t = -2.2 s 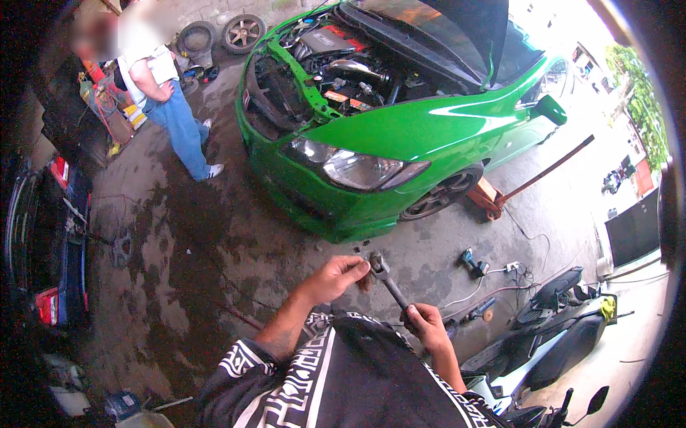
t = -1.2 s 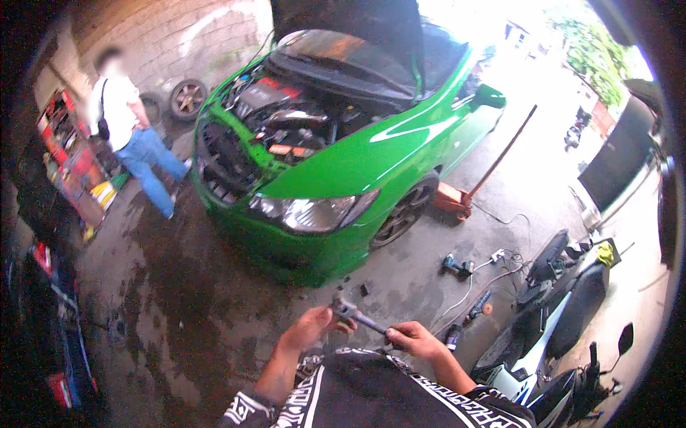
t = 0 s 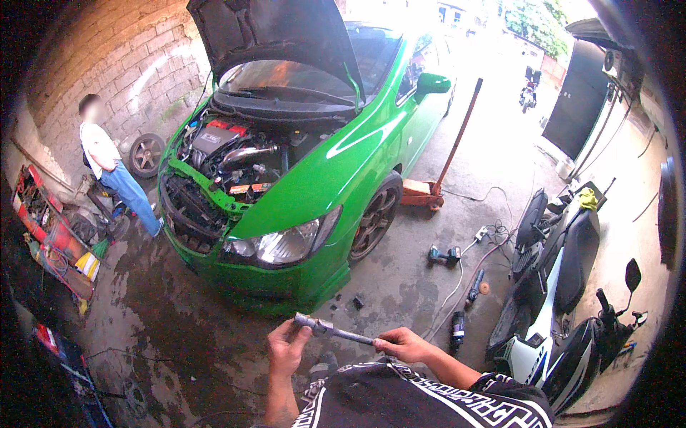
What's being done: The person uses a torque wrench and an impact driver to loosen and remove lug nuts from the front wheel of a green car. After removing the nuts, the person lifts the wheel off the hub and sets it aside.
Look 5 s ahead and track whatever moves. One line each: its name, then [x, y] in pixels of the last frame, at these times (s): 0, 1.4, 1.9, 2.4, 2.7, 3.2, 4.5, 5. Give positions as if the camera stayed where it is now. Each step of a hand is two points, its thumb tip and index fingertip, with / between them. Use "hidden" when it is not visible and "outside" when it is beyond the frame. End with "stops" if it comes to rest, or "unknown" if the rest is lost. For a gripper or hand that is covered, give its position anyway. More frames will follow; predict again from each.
left hand: [309, 328]/[308, 320] [317, 331]/[313, 321] [326, 338]/[314, 320] [330, 337]/[324, 322] [316, 327]/[320, 318] [319, 322]/[313, 308] [343, 343]/[331, 319] [344, 343]/[332, 318]
right hand: [374, 343]/[375, 350] [374, 345]/[375, 348] [377, 345]/[379, 351] [380, 341]/[384, 346] [382, 346]/[389, 352] [379, 333]/[384, 342] [384, 340]/[390, 347] [385, 339]/[390, 346]

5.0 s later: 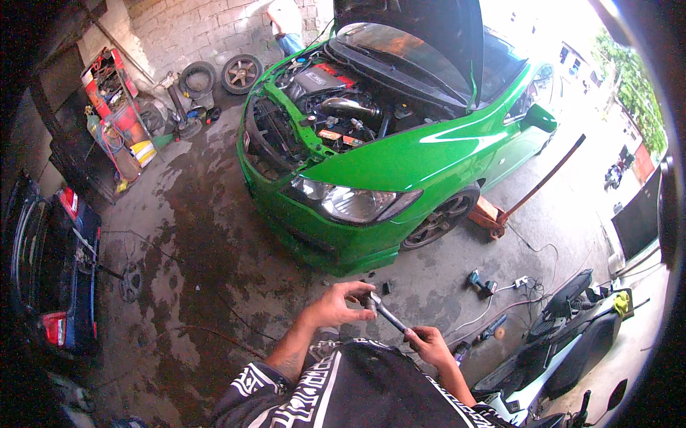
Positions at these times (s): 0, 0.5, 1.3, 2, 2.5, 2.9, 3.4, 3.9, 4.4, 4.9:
left hand: [374, 318]/[373, 290] [373, 319]/[372, 290] [364, 320]/[366, 292] [367, 320]/[368, 292] [377, 319]/[374, 292] [377, 317]/[373, 292] [378, 313]/[373, 290] [357, 277]/[373, 287] [363, 279]/[373, 282] [360, 288]/[360, 273]

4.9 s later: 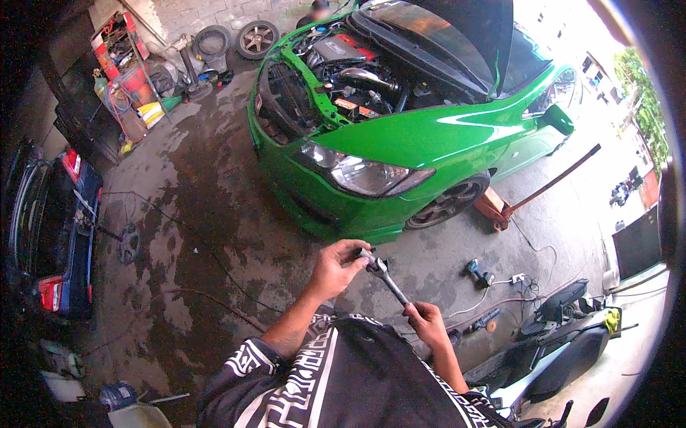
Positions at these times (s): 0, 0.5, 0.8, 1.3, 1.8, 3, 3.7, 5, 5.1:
left hand: [366, 261]/[368, 246] [369, 273]/[370, 260] [368, 280]/[366, 270] [368, 287]/[364, 284] [366, 282]/[363, 278] [373, 294]/[370, 291] [374, 295]/[372, 292] [370, 296]/[363, 294] [370, 296]/[363, 294]
right hand: [407, 305]/[405, 317] [408, 309]/[411, 320] [410, 313]/[415, 322] [407, 311]/[418, 306] [401, 303]/[408, 299] [409, 312]/[413, 308] stops

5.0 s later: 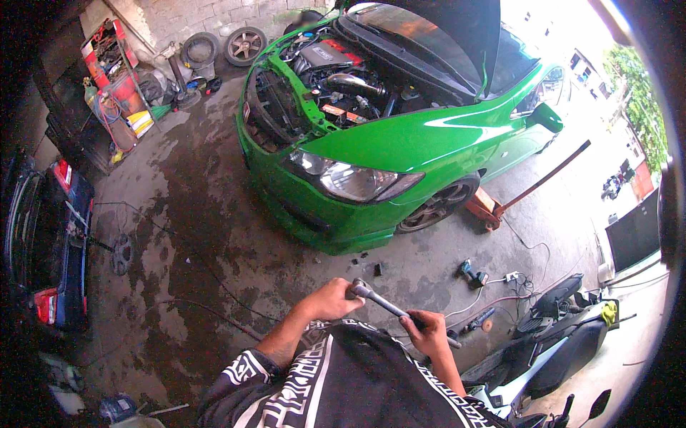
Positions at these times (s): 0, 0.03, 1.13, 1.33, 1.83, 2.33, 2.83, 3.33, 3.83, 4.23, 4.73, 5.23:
long metal socket wrench: [402, 312] [402, 312] [402, 311] [402, 311] [401, 313] [397, 315] [396, 316] [398, 316] [399, 314] [338, 298] [210, 246] [182, 187]
left hand: [362, 302]/[356, 300] [363, 302]/[356, 300] [364, 299]/[356, 298] [363, 301]/[357, 299] [362, 302]/[358, 300] [356, 303]/[352, 300] [355, 301]/[352, 298] [358, 301]/[352, 298] [361, 305]/[355, 292] [261, 282]/[305, 276] [160, 240]/[175, 236] [141, 197]/[152, 193]
right hand: [404, 319]/[408, 316] [404, 319]/[408, 316] [404, 317]/[407, 315] [404, 318]/[408, 316] [402, 318]/[407, 316] [397, 321]/[402, 320] [395, 321]/[401, 322] [396, 321]/[403, 325] [397, 319]/[401, 318] [345, 300]/[352, 300] [218, 259]/[225, 253] [184, 195]/[194, 193]

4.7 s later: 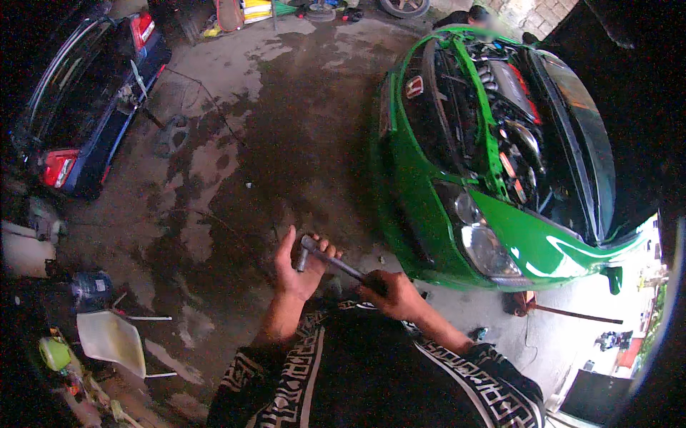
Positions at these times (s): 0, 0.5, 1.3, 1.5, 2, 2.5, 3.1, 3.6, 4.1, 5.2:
long metal socket wrench: [362, 278] [329, 150] [347, 15] [360, 8] outside outside outside outside outside outside
left hand: [287, 229]/[314, 238] [260, 130]/[279, 131] outside/[321, 1] outside outside outside outside outside outside [401, 7]/[399, 5]
right hand: [362, 294]/[368, 284] [328, 163]/[337, 163] [342, 18]/[346, 23] [354, 10]/[357, 15] outside outside outside outside outside outside

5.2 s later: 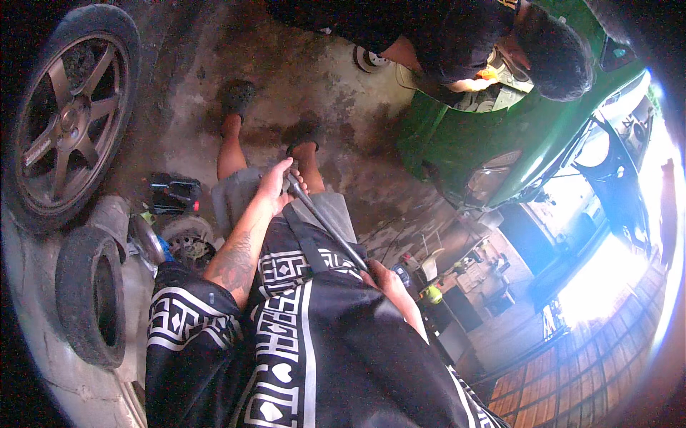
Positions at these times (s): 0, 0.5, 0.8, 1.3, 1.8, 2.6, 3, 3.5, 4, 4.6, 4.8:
long metal socket wrench: [337, 236] [334, 237] [331, 237] [329, 238] [326, 238] [352, 230] [381, 275] [379, 293] [382, 310] [389, 298] [405, 293]
left hand: [289, 157]/[296, 172] [288, 156]/[294, 172] [285, 156]/[292, 172] [287, 159]/[293, 175] [287, 158]/[292, 174] [387, 164]/[370, 185] [472, 357]/[440, 317] [435, 369]/[415, 342] [422, 341]/[408, 335] [424, 311]/[417, 308] [427, 305]/[421, 302]
right hand: [361, 274]/[366, 264] [358, 276]/[363, 264] [358, 276]/[363, 263] [355, 278]/[360, 266] [351, 276]/[355, 265] [335, 252]/[338, 241] [348, 259]/[350, 259] [350, 262]/[348, 265] [361, 288]/[356, 292] [360, 288]/[357, 289] [387, 284]/[380, 287]

